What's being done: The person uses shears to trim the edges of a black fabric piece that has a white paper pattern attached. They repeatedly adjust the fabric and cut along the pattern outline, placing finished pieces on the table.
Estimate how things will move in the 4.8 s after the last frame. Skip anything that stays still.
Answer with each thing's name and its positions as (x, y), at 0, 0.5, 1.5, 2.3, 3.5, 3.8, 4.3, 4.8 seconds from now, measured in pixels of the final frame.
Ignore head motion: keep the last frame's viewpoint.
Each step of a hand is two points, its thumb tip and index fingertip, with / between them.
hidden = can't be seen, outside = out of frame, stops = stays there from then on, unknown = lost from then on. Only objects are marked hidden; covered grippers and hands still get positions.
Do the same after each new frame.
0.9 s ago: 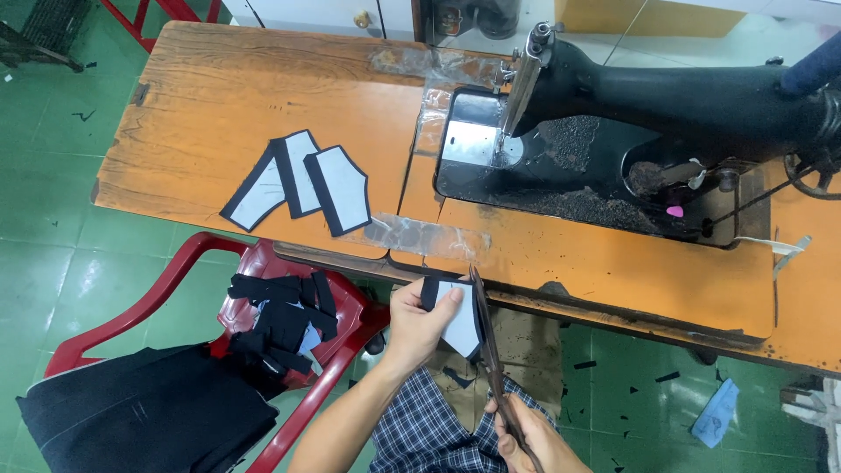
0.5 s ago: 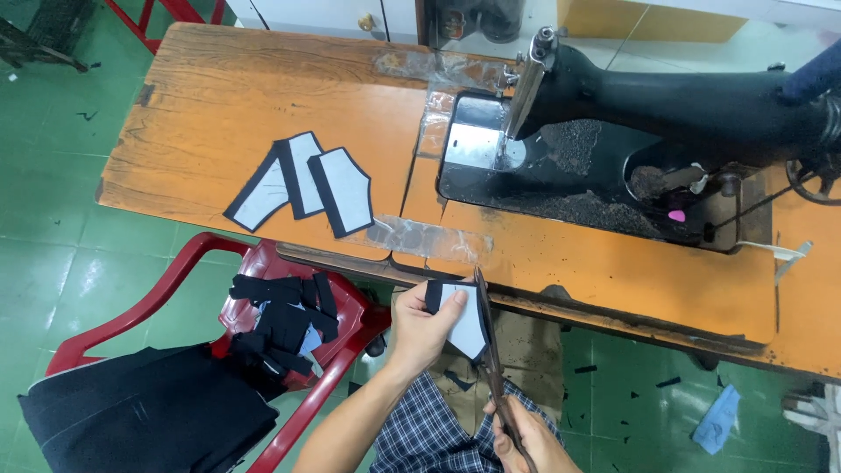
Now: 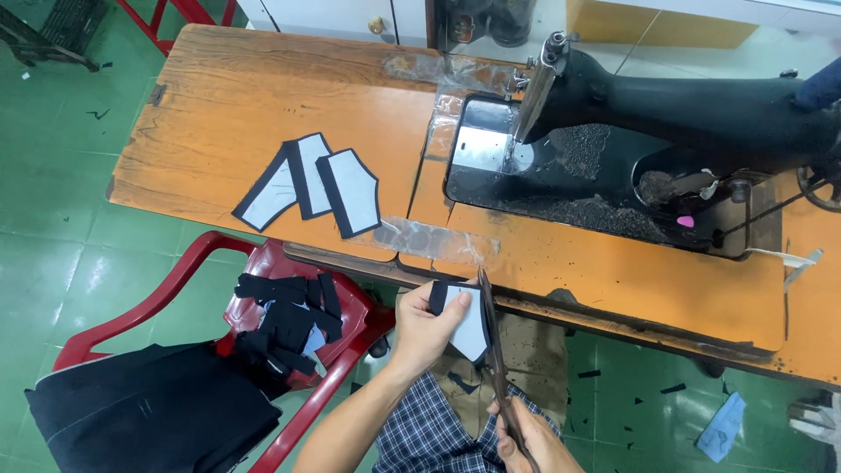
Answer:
black fabric piece with white pattern: (464, 321) (465, 323) (448, 320) (433, 321) (427, 323) (448, 313) (454, 286) (461, 290)
large dark metal shears: (498, 371) (498, 372) (502, 376) (503, 384) (501, 383) (501, 372) (531, 360) (532, 360)
left hand: (466, 297)/(468, 300) (468, 299)/(470, 304) (460, 298)/(460, 301) (455, 308)/(453, 310) (454, 310)/(444, 317) (454, 294)/(459, 292) (421, 259)/(437, 251) (446, 281)/(445, 258)
right hand: (495, 419)/(485, 415) (490, 421)/(484, 416) (498, 430)/(494, 416) (526, 407)/(497, 425) (499, 437)/(500, 433) (515, 400)/(490, 413) (524, 418)/(503, 394) (524, 406)/(506, 390)

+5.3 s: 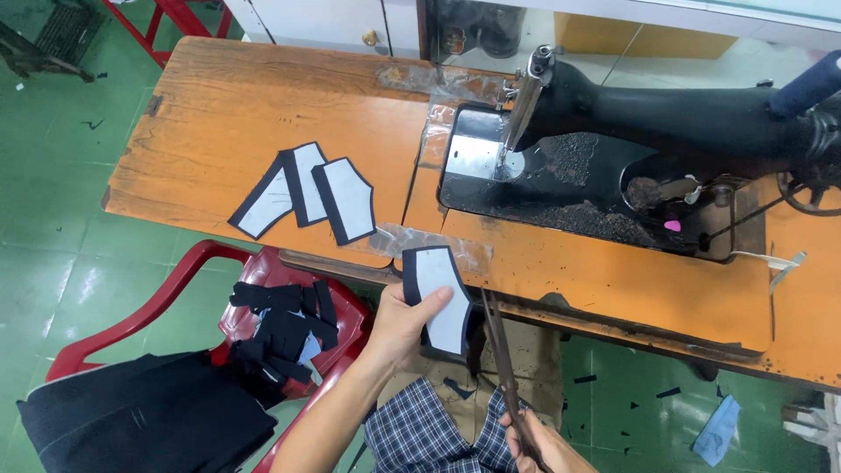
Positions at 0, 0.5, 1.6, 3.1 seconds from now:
large dark metal shears: (507, 381) (501, 384) (490, 378) (496, 377)
left hand: (446, 293)/(450, 284) (449, 298)/(452, 283) (439, 299)/(431, 283) (445, 296)/(443, 277)
right hand: (525, 408)/(497, 424) (520, 419)/(497, 438) (503, 411)/(479, 428) (515, 405)/(491, 428)

